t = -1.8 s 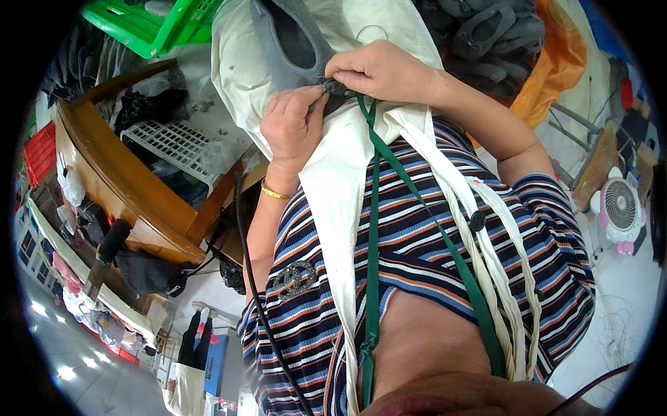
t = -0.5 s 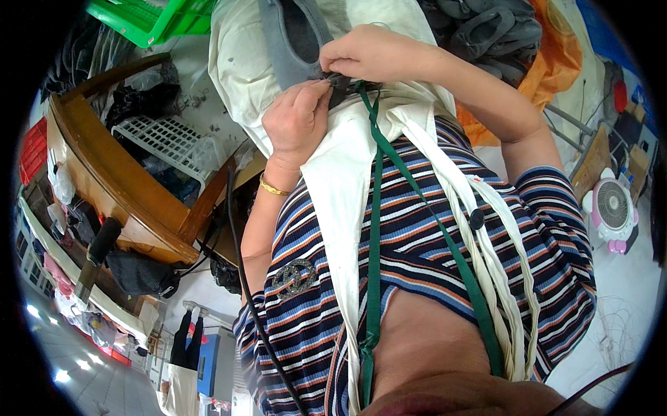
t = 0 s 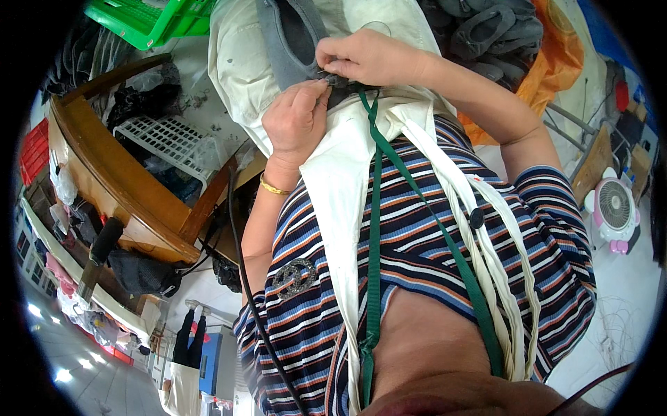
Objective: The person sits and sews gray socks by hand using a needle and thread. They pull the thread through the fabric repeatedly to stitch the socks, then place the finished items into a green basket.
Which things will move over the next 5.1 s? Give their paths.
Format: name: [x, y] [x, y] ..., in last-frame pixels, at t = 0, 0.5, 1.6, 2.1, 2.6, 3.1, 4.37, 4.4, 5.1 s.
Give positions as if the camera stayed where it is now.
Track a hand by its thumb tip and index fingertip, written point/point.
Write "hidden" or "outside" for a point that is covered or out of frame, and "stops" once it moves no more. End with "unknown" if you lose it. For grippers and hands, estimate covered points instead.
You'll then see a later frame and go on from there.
gray fabric slipper with bow: [296, 44] [290, 37] [321, 39] [316, 40] [316, 42] [315, 43] [305, 20] [304, 20] [319, 40]
left hand: [325, 93]/[324, 87] [327, 91]/[329, 82] [320, 83]/[316, 72] [317, 85]/[309, 78] [316, 89]/[309, 84] [314, 89]/[313, 83] [322, 92]/[325, 82] [323, 92]/[325, 82] [317, 86]/[316, 73]
right hand: [329, 67]/[327, 62] [314, 61]/[318, 57] unknown

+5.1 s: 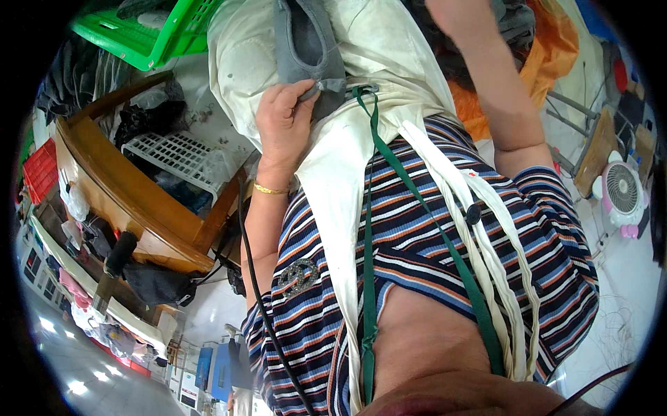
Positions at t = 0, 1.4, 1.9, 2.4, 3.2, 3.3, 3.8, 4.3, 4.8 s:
gray fabric slipper with bow: [310, 52] [309, 61] [298, 43] [228, 75] [284, 82] [288, 83] [291, 85] [298, 88] [297, 77]
sewing needle with gray thread: hidden [297, 22] [289, 69] [368, 10] hidden hidden hidden [274, 47] hidden
left hand: [312, 96]/[309, 84] [315, 90]/[309, 82] [314, 101]/[306, 102] [164, 62]/[164, 53] [253, 64]/[242, 60] [259, 69]/[248, 64] [269, 76]/[255, 70] [277, 74]/[267, 73] [258, 54]/[266, 61]
right hand: outside [297, 16]/[314, 27] [290, 72]/[302, 75] [377, 15]/[394, 13] [269, 54]/[268, 39] [279, 65]/[277, 53] [288, 66]/[276, 54] [285, 66]/[282, 52] [317, 55]/[334, 47]

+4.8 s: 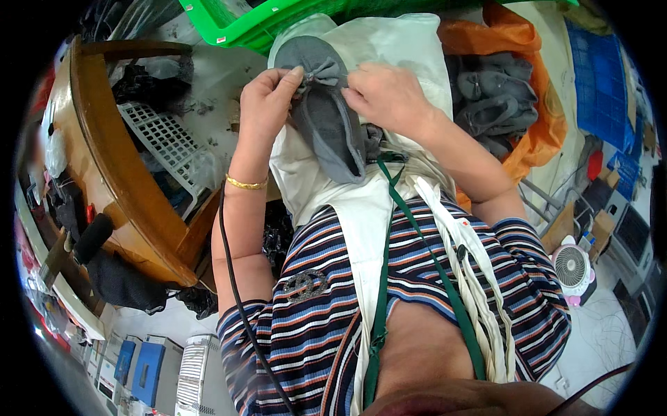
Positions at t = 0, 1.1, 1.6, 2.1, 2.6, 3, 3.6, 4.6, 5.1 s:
gray fabric slipper with bow: [322, 107] [321, 102] [322, 97] [313, 92] [305, 101] [309, 103] stops
sewing needle with gray thread: hidden hidden hidden [402, 122] [319, 75] [312, 72] [303, 66] [300, 66] [305, 61]
left hand: [298, 72]/[299, 82] [291, 67]/[291, 72] [326, 64]/[297, 57] [293, 47]/[278, 50] [283, 55]/[280, 59] [288, 57]/[283, 61] [287, 55]/[284, 66] stops
right hand: [347, 93]/[363, 92] [397, 66]/[401, 96] [337, 129]/[337, 129] [370, 118]/[367, 105] [313, 73]/[314, 79] [317, 78]/[314, 81] [314, 75]/[314, 71] [313, 70]/[313, 68] [312, 67]/[307, 57]

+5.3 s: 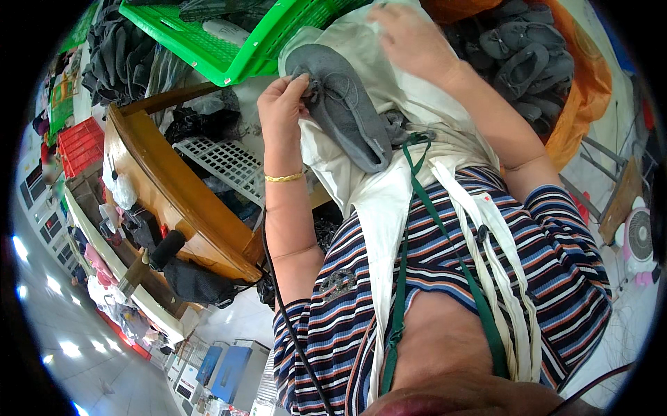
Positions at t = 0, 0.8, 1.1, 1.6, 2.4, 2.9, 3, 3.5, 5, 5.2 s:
gray fabric slipper with bow: [340, 106] [346, 115] [352, 124] [340, 104] [335, 107] [344, 108] [342, 108] [342, 118] [357, 118] [358, 119]
sewing needle with gray thread: hidden hidden hidden hidden hidden hidden hidden hidden [400, 52] [387, 61]
left hand: [304, 76]/[305, 83] [308, 68]/[309, 78] [311, 73]/[309, 75] [312, 63]/[309, 75] [295, 70]/[288, 80] [323, 89]/[311, 62] [320, 90]/[308, 63] [315, 88]/[302, 69] [347, 77]/[339, 70] [364, 81]/[355, 84]
right hand: [370, 26]/[373, 21] [307, 65]/[314, 65] [277, 65]/[279, 62] outside [332, 70]/[340, 58] [339, 66]/[343, 62] [339, 58]/[345, 54] [288, 21]/[295, 43] [397, 62]/[398, 60] [396, 102]/[400, 95]

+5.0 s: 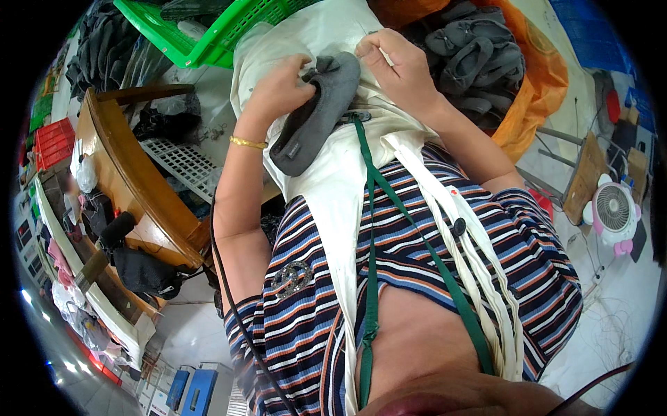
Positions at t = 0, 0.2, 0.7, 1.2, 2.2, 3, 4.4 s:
sewing needle with gray thread: [365, 44] [351, 53] [324, 75] [322, 72] [452, 50] [468, 107] [394, 12]
left hand: [311, 73]/[306, 66] [329, 78]/[319, 82] [316, 72]/[316, 80] [318, 73]/[318, 79] [324, 73]/[320, 68] [327, 67]/[315, 66] [316, 70]/[317, 74]
right hand: [360, 52]/[362, 52] [356, 90]/[361, 84] [335, 80]/[331, 76] [336, 73]/[335, 71] [455, 51]/[454, 54] [563, 151]/[550, 121] outside/[405, 1]

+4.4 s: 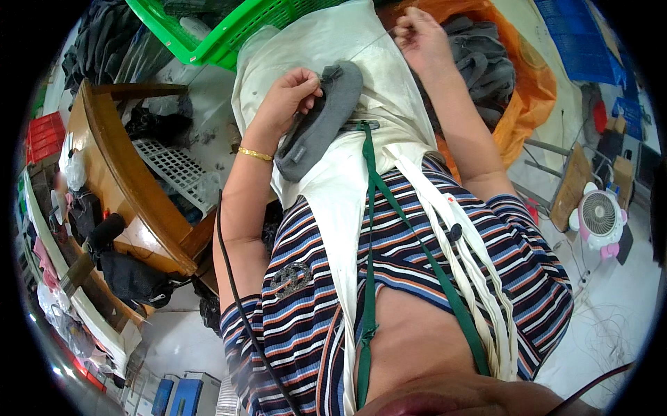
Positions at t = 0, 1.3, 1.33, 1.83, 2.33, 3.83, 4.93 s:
gray fabric slipper with bow: [320, 120] [313, 113] [310, 115] [309, 116] [314, 114] [329, 117] [320, 89]
sewing needle with gray thread: [396, 26] [400, 26] [378, 21] [350, 53] [352, 60] hidden hidden
small dark thread snips: [363, 126] [363, 126] [363, 126] [363, 126] [368, 89] hidden [362, 117]
left hand: [316, 78]/[317, 82] [314, 72]/[312, 72] [312, 72]/[310, 72] [310, 71]/[308, 74] [311, 70]/[310, 73] [331, 91]/[326, 90] [336, 95]/[336, 92]
right hand: [411, 13]/[407, 16] outside [399, 10]/[394, 9] [340, 89]/[352, 82] [364, 97]/[359, 88] [365, 93]/[366, 87] [354, 76]/[371, 79]

